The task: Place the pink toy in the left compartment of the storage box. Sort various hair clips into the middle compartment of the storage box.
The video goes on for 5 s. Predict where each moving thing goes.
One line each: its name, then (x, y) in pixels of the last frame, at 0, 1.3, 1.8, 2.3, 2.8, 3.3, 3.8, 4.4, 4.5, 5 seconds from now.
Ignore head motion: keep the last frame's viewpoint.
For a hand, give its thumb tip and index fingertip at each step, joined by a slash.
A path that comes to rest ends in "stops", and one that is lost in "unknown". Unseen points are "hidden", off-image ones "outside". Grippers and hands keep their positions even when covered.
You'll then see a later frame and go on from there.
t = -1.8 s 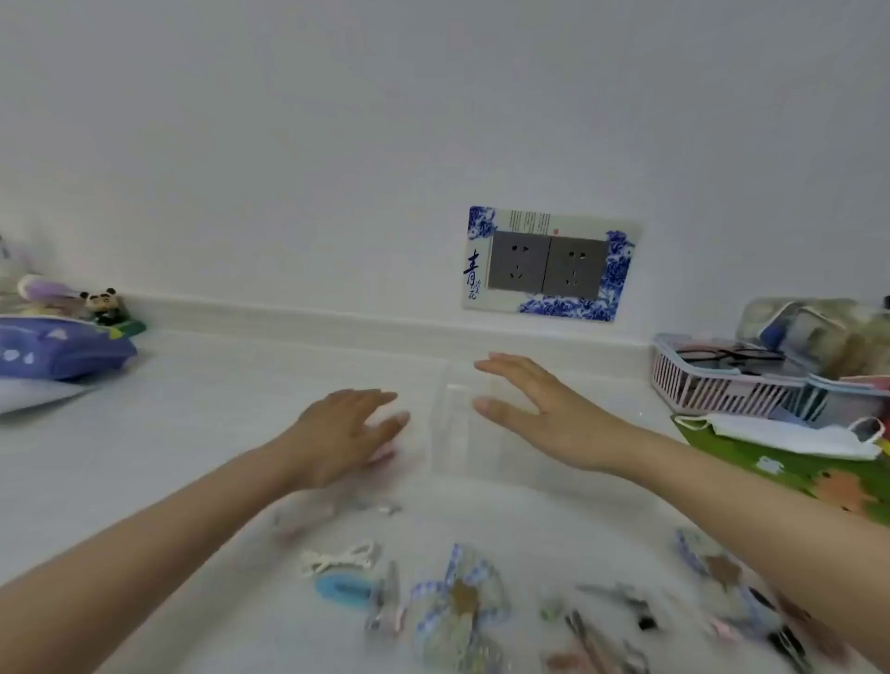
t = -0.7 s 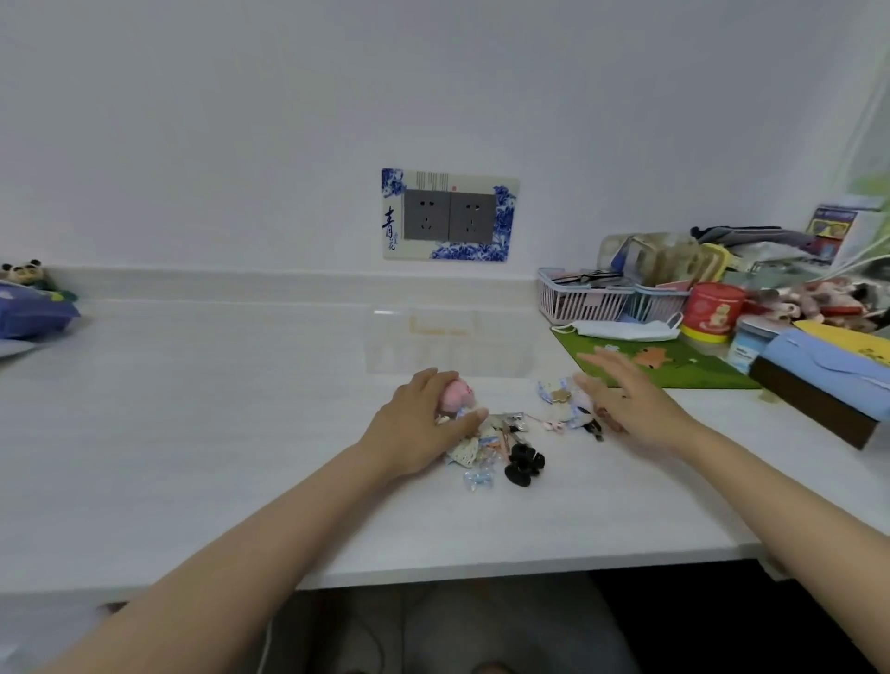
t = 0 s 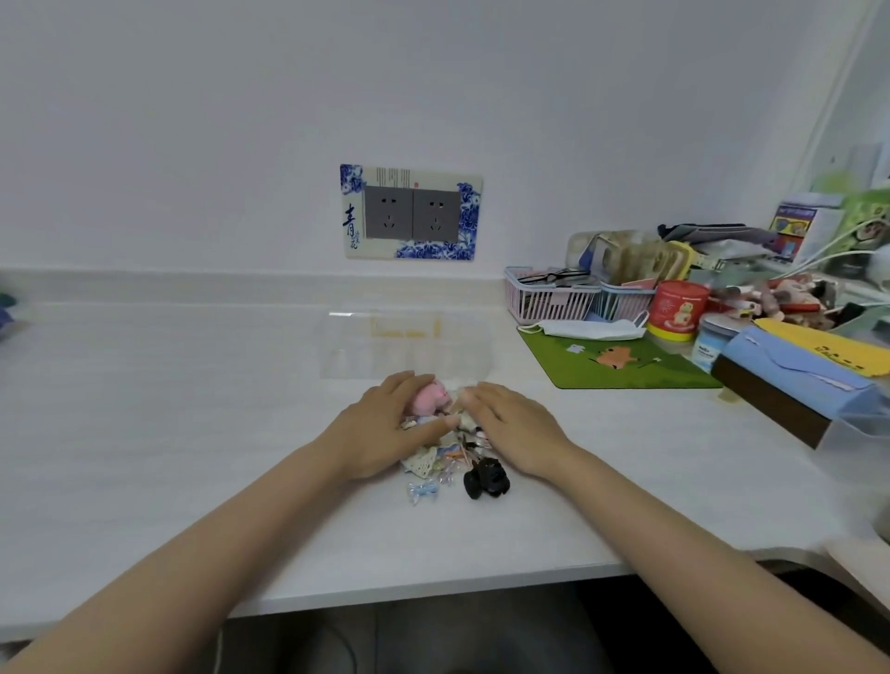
pink toy: (430, 400) (382, 373) (335, 301) (338, 314) (336, 320) (336, 339) stops
blue gingham lace bow clip: (429, 415) (429, 415) (429, 415) (429, 415) (429, 415) (429, 415) (433, 404) (417, 404) (421, 387) (391, 305)
blue gingham lace bow clip: (424, 459) (402, 460) stops
black flower hair claw: (487, 478) (468, 477) stops
left hand: (454, 418)/(437, 375) (380, 369)/(375, 344) (327, 295)/(325, 269) (305, 324)/(329, 308) (319, 327)/(328, 318) (323, 332)/(334, 307) (412, 388)/(416, 400) (408, 376)/(411, 370) (406, 353)/(408, 346) (334, 332)/(342, 316)
right hand: (463, 396)/(458, 387) (405, 366)/(396, 349) (340, 299)/(341, 275) (342, 305)/(338, 298) (338, 299)/(334, 302) (366, 294)/(353, 300) (412, 417)/(420, 390) (413, 394)/(420, 368) (412, 384)/(415, 351) (375, 294)/(390, 280)

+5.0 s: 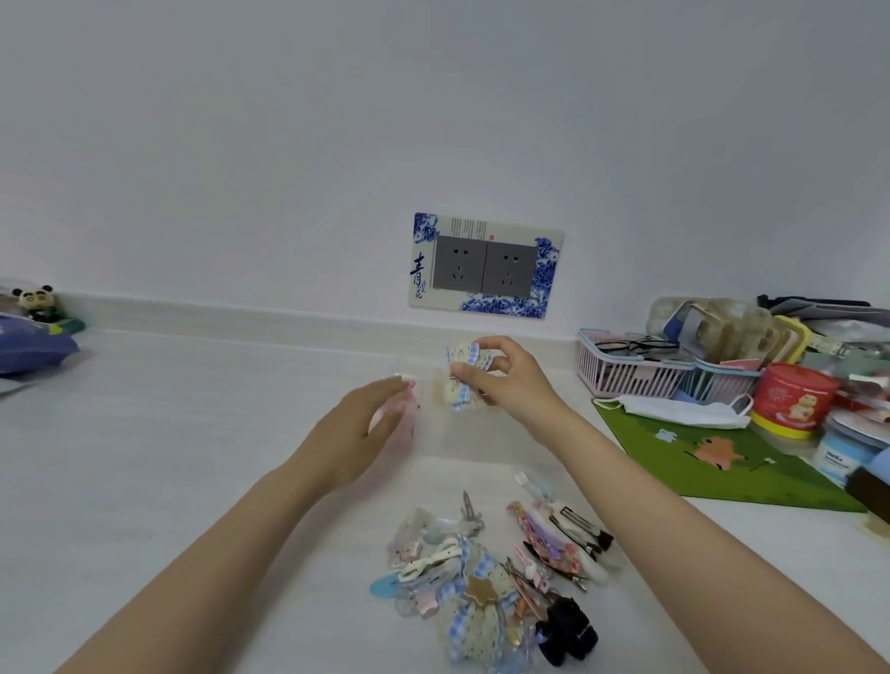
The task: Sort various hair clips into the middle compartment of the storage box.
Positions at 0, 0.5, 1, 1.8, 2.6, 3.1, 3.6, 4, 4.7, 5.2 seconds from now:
blue gingham lace bow clip: (467, 377) (431, 413) (432, 428) (432, 428) (432, 428) (432, 428) (432, 428) (432, 428) (432, 428) hidden
blue gingham lace bow clip: (481, 593) (481, 593) (481, 593) (479, 574) (455, 374) (436, 400) (429, 396) (429, 397) (438, 400) (438, 400)
clear hair clip with pale star: (410, 536) (410, 536) (410, 536) (410, 536) (410, 536) (410, 536) (410, 536) (410, 536) (406, 507) (457, 416)
left hand: (402, 404)/(410, 382) (397, 409)/(414, 393) (410, 411)/(414, 377) (483, 537)/(477, 538) (397, 400)/(402, 381) (396, 413)/(407, 394) (403, 414)/(412, 400) (406, 418)/(410, 395) (391, 508)/(392, 511) (430, 399)/(443, 411)
right hand: (453, 365)/(468, 348) (424, 381)/(424, 388) (452, 410)/(439, 404) (491, 547)/(487, 528) (451, 382)/(452, 352) (434, 381)/(429, 387) (425, 408)/(424, 415) (433, 410)/(427, 413) (430, 495)/(419, 472) (482, 424)/(468, 415)

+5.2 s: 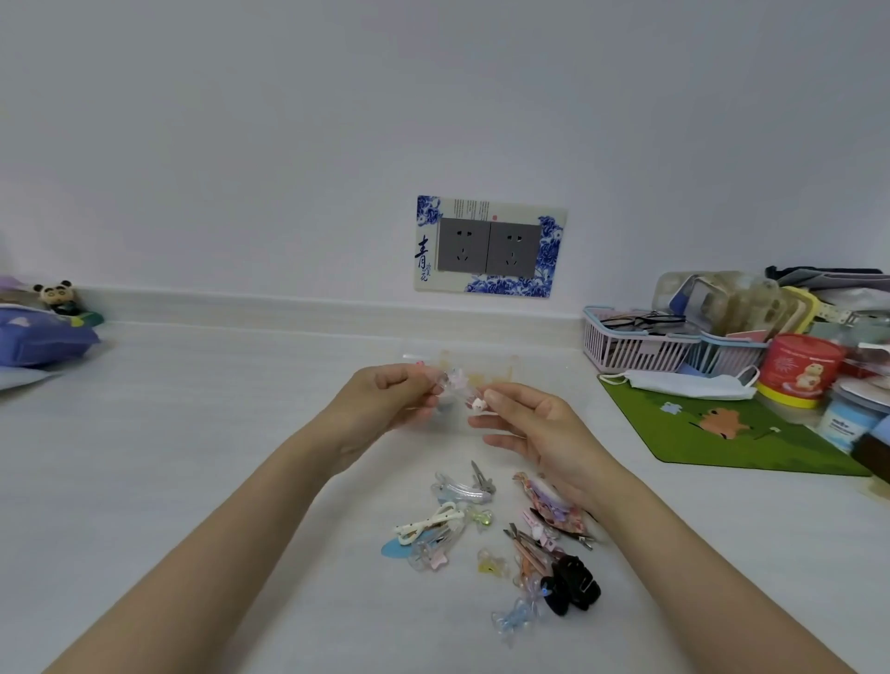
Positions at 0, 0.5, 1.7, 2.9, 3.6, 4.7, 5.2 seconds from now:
clear hair clip with pale star: (463, 391) (492, 350) hidden hidden hidden hidden hidden
clear iridescent hair clip: (460, 491) (460, 491) (467, 407) hidden hidden hidden hidden
clear hair clip with blue star: (539, 459) (539, 459) (539, 459) (539, 459) (496, 421) (473, 373) (475, 386)
left hand: (436, 375)/(449, 386) (434, 400)/(444, 405) (448, 402)/(461, 411) (450, 423)/(447, 381) (502, 432)/(494, 433) (442, 404)/(443, 381) (455, 450)/(440, 450)
right hand: (487, 397)/(473, 389) (511, 339)/(512, 332) (479, 405)/(477, 392) (512, 417)/(514, 420) (494, 397)/(509, 397) (471, 351)/(480, 349) (472, 400)/(468, 397)

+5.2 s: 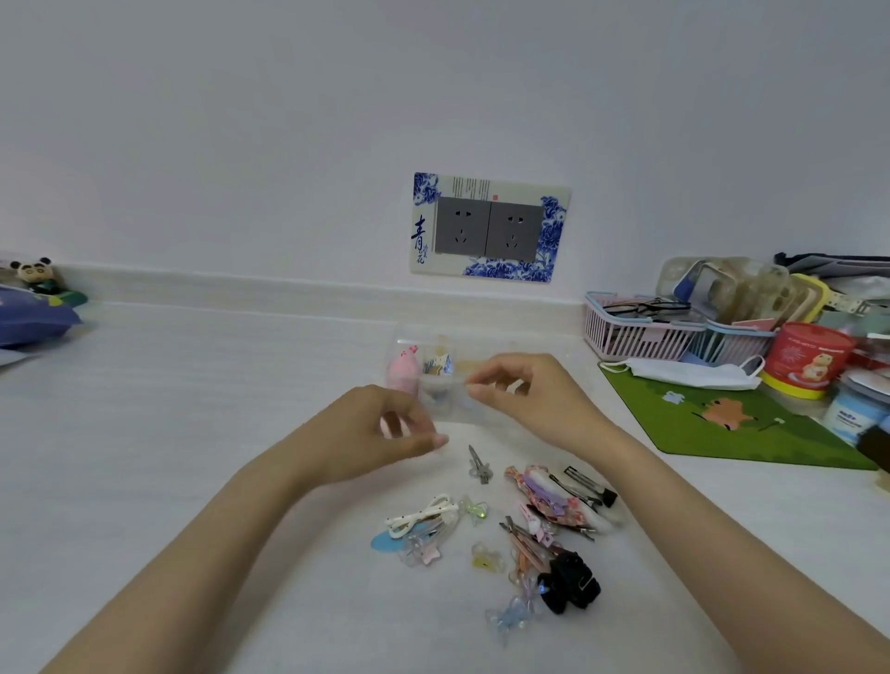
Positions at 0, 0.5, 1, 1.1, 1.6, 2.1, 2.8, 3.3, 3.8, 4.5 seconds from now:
clear hair clip with blue star: (471, 374) (473, 392) (473, 392) (473, 392) (473, 392) hidden hidden hidden hidden hidden
cream bow-shaped hair clip: (421, 516) (424, 517) (417, 492) (421, 492) (426, 493) (515, 351) (509, 388) (504, 416) stops
white bunny hair clip: (590, 491) (590, 491) (590, 491) (590, 491) (590, 491) (590, 491) (590, 491) (590, 491) (594, 479) (552, 396)
left hand: (450, 441)/(434, 441) (438, 520)/(424, 518) (430, 486)/(420, 496) (427, 481)/(425, 492) (426, 496)/(421, 504) (482, 382)/(478, 353) (480, 392)/(471, 357) (473, 424)/(473, 382) (538, 461)/(549, 446) (528, 409)/(525, 407)
right hand: (468, 388)/(464, 385) (449, 500)/(448, 494) (442, 482)/(447, 486) (443, 473)/(447, 476) (438, 483)/(443, 483) (528, 326)/(531, 329) (503, 340)/(496, 345) (540, 398)/(527, 392) (591, 506)/(584, 496) (567, 389)/(575, 375)

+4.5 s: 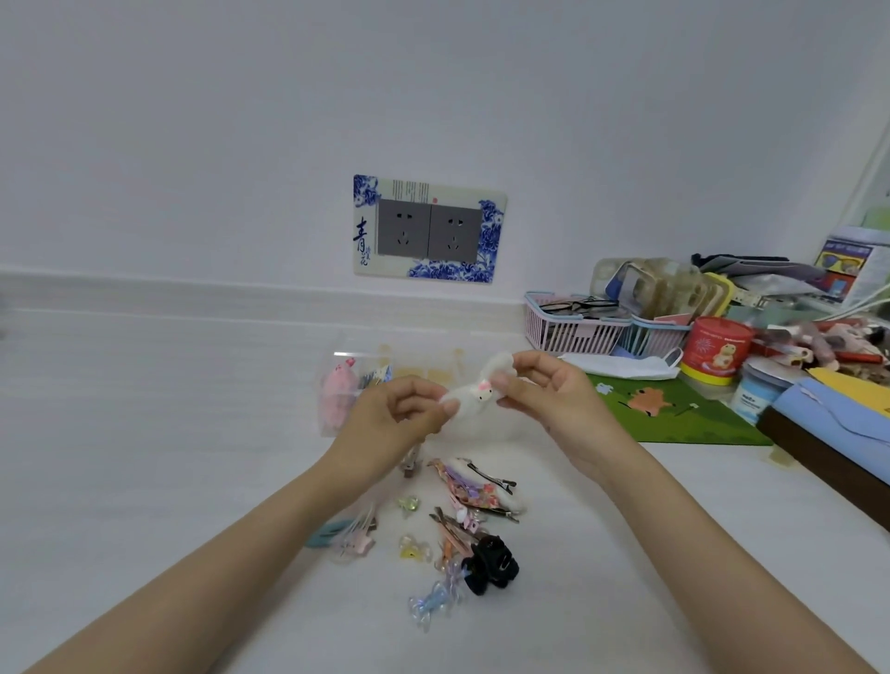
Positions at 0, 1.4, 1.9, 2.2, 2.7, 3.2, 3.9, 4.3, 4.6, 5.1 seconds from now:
white bunny hair clip: (491, 482) (498, 471) (492, 368) (486, 363) (470, 381) (471, 386) (471, 386) hidden hidden hidden
pink floral hair clip: (466, 488) (466, 488) (466, 488) (466, 488) (466, 488) (471, 491) (462, 434) (482, 368) (475, 380) (471, 382)
left hand: (454, 402)/(453, 400) (464, 464)/(467, 473) (442, 400)/(453, 388) (419, 395)/(427, 379) (432, 404)/(441, 392) (455, 477)/(457, 466) (448, 427)/(459, 429) (424, 405)/(435, 390) stops
right hand: (492, 382)/(499, 368) (493, 482)/(483, 462) (509, 350)/(514, 348) (485, 336)/(487, 336) (470, 342)/(463, 368) (481, 388)/(476, 394) (474, 432)/(467, 423) (485, 332)/(489, 334) (457, 359)/(464, 363) (478, 374)/(477, 394)

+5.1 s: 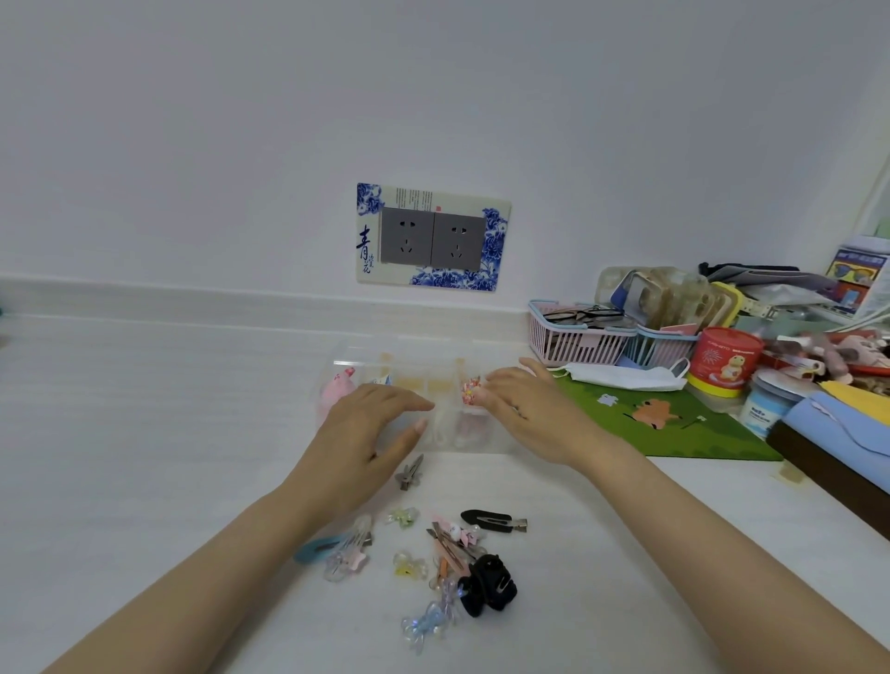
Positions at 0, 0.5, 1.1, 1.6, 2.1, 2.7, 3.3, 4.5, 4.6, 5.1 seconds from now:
flat black hair clip: (492, 521) (490, 521) (467, 461) (446, 388) hidden hidden (438, 428) (438, 428) (438, 428) hidden
small silver hair clip: (410, 472) (410, 472) (410, 472) (410, 472) (414, 468) (419, 450) hidden hidden hidden hidden
clear hair clip with pink star: (350, 553) (350, 553) (350, 553) (350, 553) (350, 553) (350, 553) (350, 553) (350, 553) (373, 564) (392, 466)
left hand: (422, 419)/(435, 406) (463, 477)/(467, 475) (461, 472)/(456, 475) (411, 454)/(401, 458) (420, 475)/(415, 477) (410, 450)/(418, 445) (394, 439)/(402, 432) (379, 506)/(375, 502) (382, 564)/(379, 535) (385, 472)/(399, 479)
right hand: (478, 386)/(477, 405) (498, 526)/(499, 510) (473, 446)/(472, 440) (440, 363)/(440, 366) (433, 449)/(423, 445) (426, 451)/(428, 441) (440, 372)/(438, 379) (392, 530)/(396, 512) (392, 529)/(395, 514) (407, 461)/(396, 455)

